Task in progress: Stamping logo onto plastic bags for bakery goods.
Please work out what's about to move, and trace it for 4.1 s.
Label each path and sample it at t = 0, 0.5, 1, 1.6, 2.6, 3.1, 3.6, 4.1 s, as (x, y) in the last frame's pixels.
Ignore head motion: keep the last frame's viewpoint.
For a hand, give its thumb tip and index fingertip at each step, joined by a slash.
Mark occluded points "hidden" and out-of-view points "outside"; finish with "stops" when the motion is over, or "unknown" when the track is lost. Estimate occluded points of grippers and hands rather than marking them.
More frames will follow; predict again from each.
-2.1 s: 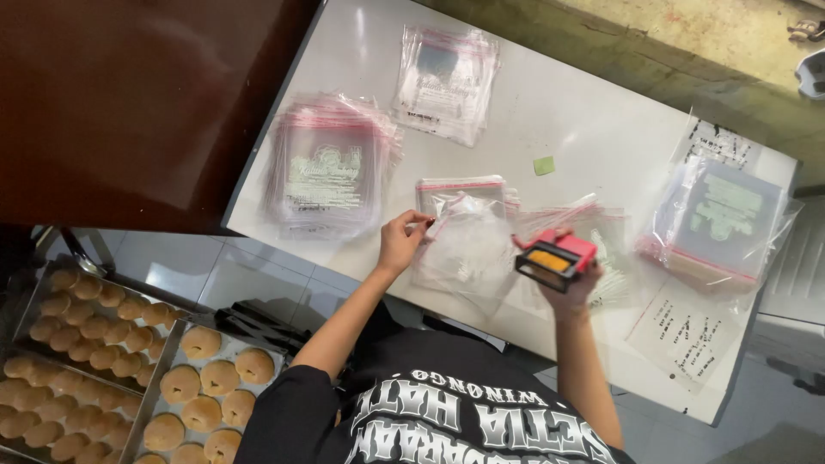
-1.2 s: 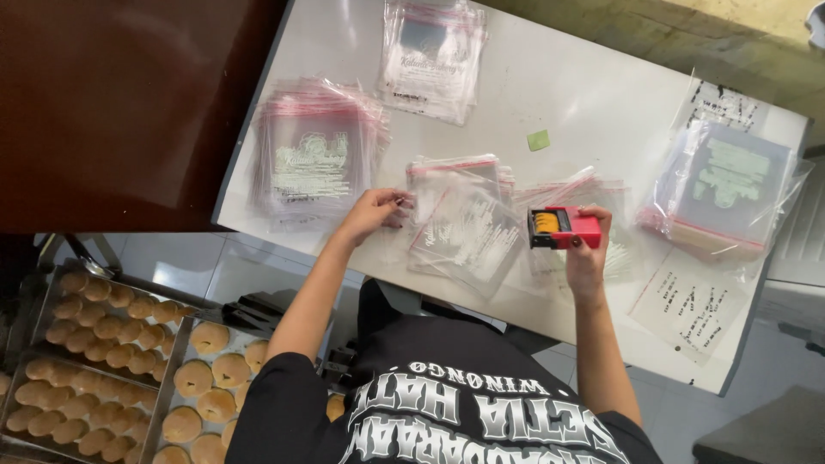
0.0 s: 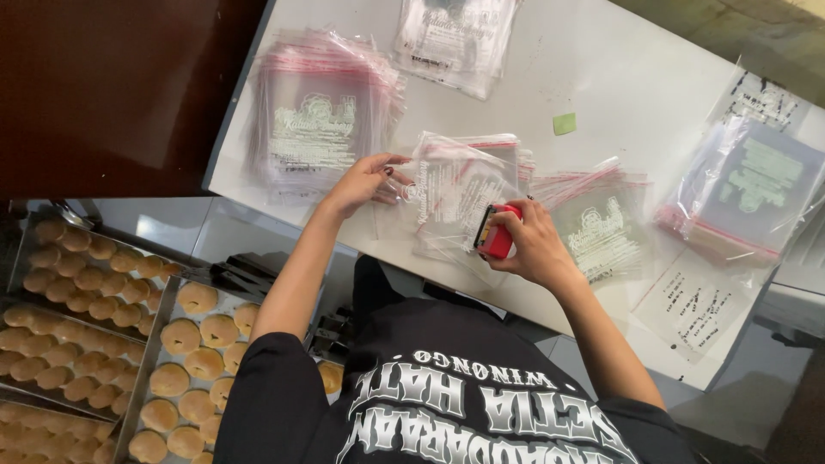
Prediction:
red self-inking stamp: (498, 231) (495, 233) (468, 211) (555, 209) (574, 288) (589, 294) (651, 329) (648, 330)
clear printed plastic bag: (442, 201) (444, 201) (441, 196) (447, 196) (450, 198) (487, 218) (642, 253) (596, 231)
left hand: (385, 179)/(408, 161) (392, 175)/(407, 162) (388, 177)/(408, 160) (402, 177)/(407, 158) (409, 169)/(395, 174) (457, 181)/(463, 176) (650, 209)/(653, 209) (590, 173)/(586, 144)
right hand: (487, 257)/(495, 219) (488, 261)/(495, 222) (469, 240)/(462, 204) (544, 237)/(566, 197) (561, 305)/(594, 285) (577, 310)/(610, 292) (631, 339)/(674, 335) (628, 340)/(672, 335)

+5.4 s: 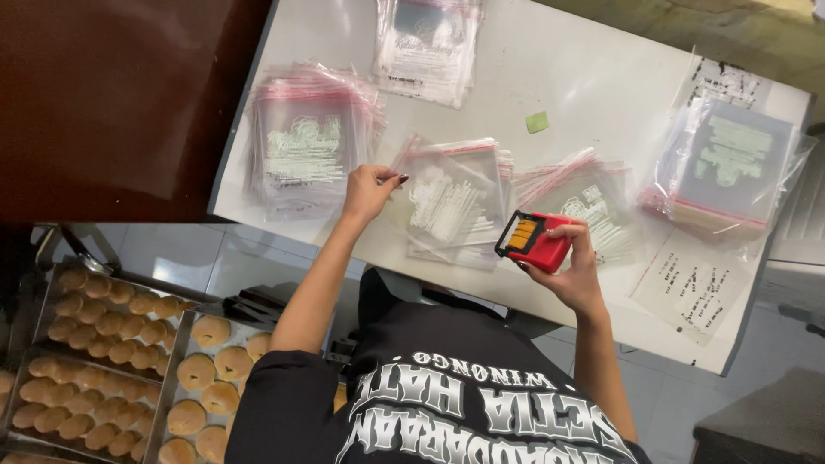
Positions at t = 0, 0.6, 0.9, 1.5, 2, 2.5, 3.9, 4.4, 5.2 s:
red self-inking stamp: (536, 241) (550, 224) (546, 225) (537, 204) (469, 209) (464, 207) (446, 202) (497, 165) (420, 210)
clear printed plastic bag: (447, 204) (434, 197) (433, 190) (430, 189) (421, 189) (416, 186) (409, 189) (415, 190) (405, 190)
left hand: (402, 177)/(400, 176) (403, 194)/(416, 185) (380, 172)/(392, 166) (369, 174)/(385, 159) (361, 180)/(377, 164) (365, 176)/(378, 163) (352, 181)/(361, 169) stops
right hand: (523, 265)/(553, 235) (536, 249)/(567, 216) (532, 248)/(563, 215) (529, 228)/(552, 193) (468, 235)/(464, 200) (461, 233)/(460, 198) (447, 227)/(440, 189) (490, 197)/(497, 157) (419, 233)/(416, 195)

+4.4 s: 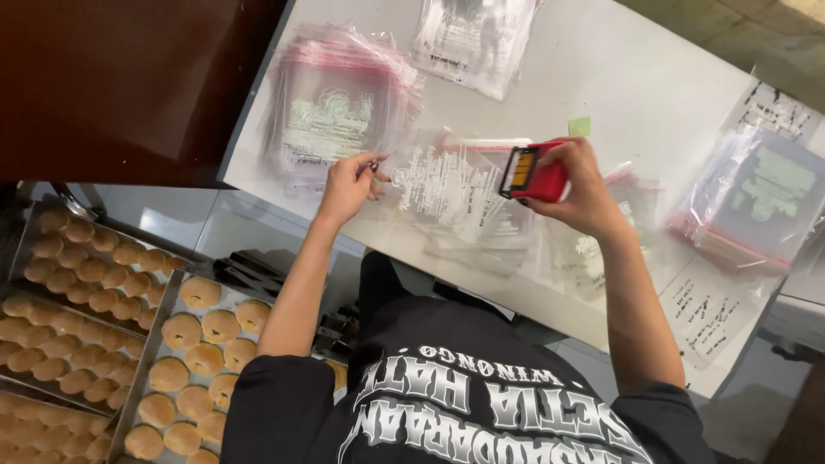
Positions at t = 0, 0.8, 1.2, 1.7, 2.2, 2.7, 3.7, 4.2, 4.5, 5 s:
red self-inking stamp: (535, 173) (443, 208) (511, 198) (566, 104) (551, 78) stops
clear printed plastic bag: (438, 184) (427, 182) (433, 184) (443, 183) (437, 183) (450, 186) (619, 233) (608, 230) (608, 230) hidden
clear printed plastic bag: hidden hidden hidden hidden hidden hidden (464, 176) (465, 186) (462, 193) (586, 211)
left hand: (372, 167)/(386, 156) (373, 168)/(385, 156) (372, 167)/(386, 156) (374, 160)/(388, 150) (373, 163)/(387, 153) (375, 161)/(386, 151) (607, 184)/(597, 173) (430, 183)/(424, 152) (430, 207)/(431, 188) (528, 204)/(539, 180)
right hand: (523, 206)/(538, 165) (439, 231)/(442, 192) (501, 224)/(518, 186) (546, 124)/(589, 69) (541, 167)/(560, 150) (525, 237)/(513, 205) (604, 265)/(609, 250) (509, 250)/(537, 226) (484, 228)/(520, 187) (603, 247)/(639, 215)

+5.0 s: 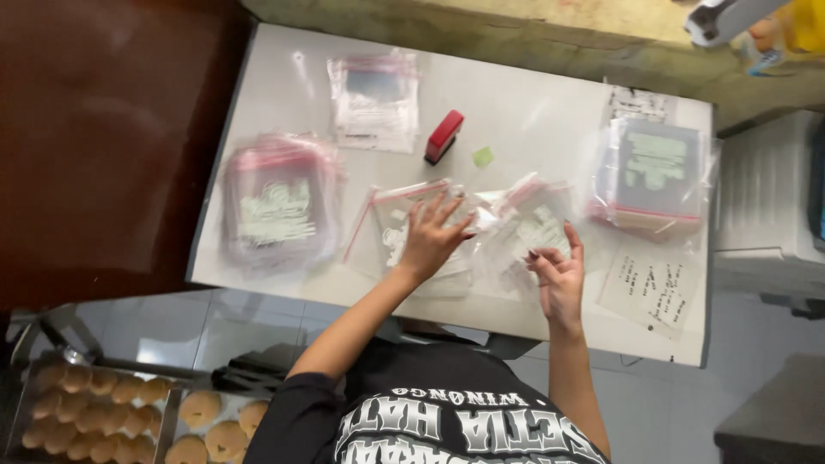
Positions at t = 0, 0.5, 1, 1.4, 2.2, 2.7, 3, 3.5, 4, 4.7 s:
stack of clear pink-edged plastic bags: (531, 232) (537, 233) (535, 251) (533, 251) (523, 244) (525, 240) (523, 239) (531, 240) (543, 253) (566, 246)
left hand: (468, 236)/(471, 214) (506, 254)/(489, 211) (515, 263)/(485, 227) (518, 260)/(490, 223) (520, 247)/(494, 222) (519, 245)/(489, 214) (517, 246)/(489, 214) (510, 242)/(489, 215) (518, 252)/(533, 226) (531, 235)/(526, 225)
right hand: (540, 257)/(566, 225) (579, 242)/(614, 228) (566, 246)/(597, 241) (553, 253)/(558, 243) (535, 243)/(563, 226) (532, 240)/(567, 232) (531, 240)/(565, 226) (550, 240)/(559, 228) (586, 269)/(585, 253) (588, 258)/(598, 249)

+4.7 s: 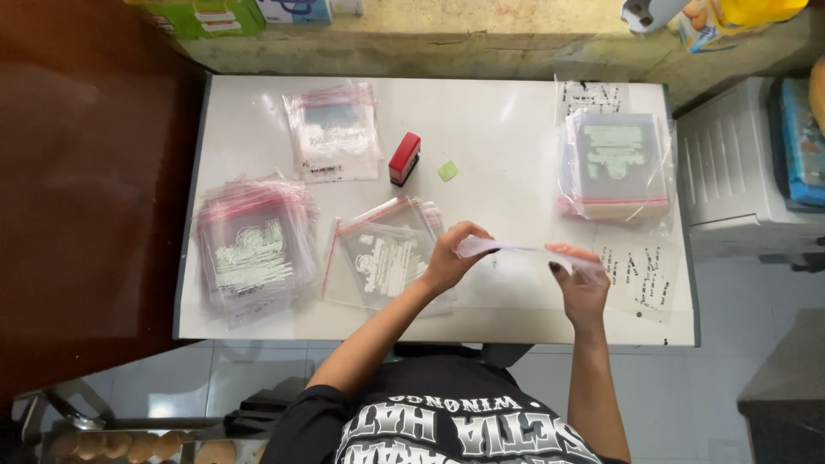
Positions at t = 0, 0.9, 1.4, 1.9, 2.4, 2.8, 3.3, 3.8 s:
stack of clear pink-edged plastic bags: (526, 254) (521, 259) (518, 263) (521, 254) (522, 260) (464, 251) (280, 249) (285, 243)
left hand: (491, 249)/(485, 240) (489, 253)/(483, 238) (479, 252)/(472, 224) (483, 251)/(482, 224) (471, 251)/(475, 235) (411, 264)/(410, 258) (246, 264)/(236, 258) (260, 253)/(242, 243)
right hand: (549, 262)/(557, 251) (527, 270)/(540, 261) (524, 264)/(564, 251) (523, 255)/(554, 236) (544, 263)/(552, 251) (506, 252)/(507, 249) (320, 238)/(322, 223) (301, 260)/(318, 212)

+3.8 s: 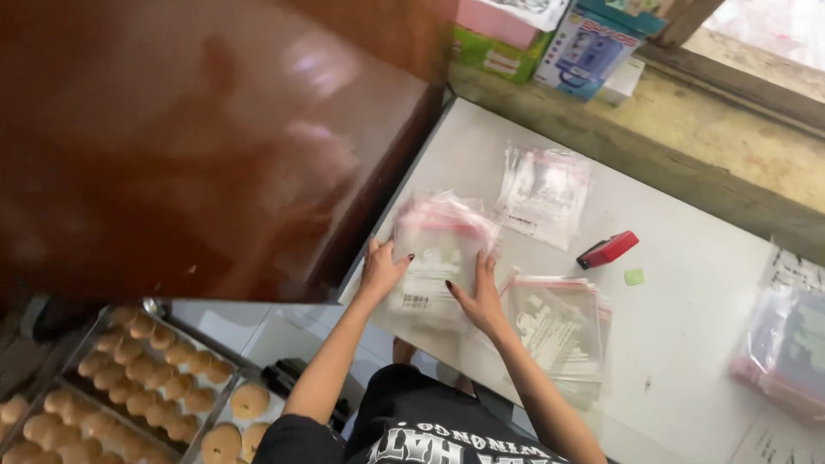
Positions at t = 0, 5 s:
stack of clear pink-edged plastic bags: (438, 262) (450, 278)
left hand: (410, 259)/(396, 241) (498, 368)/(504, 334)

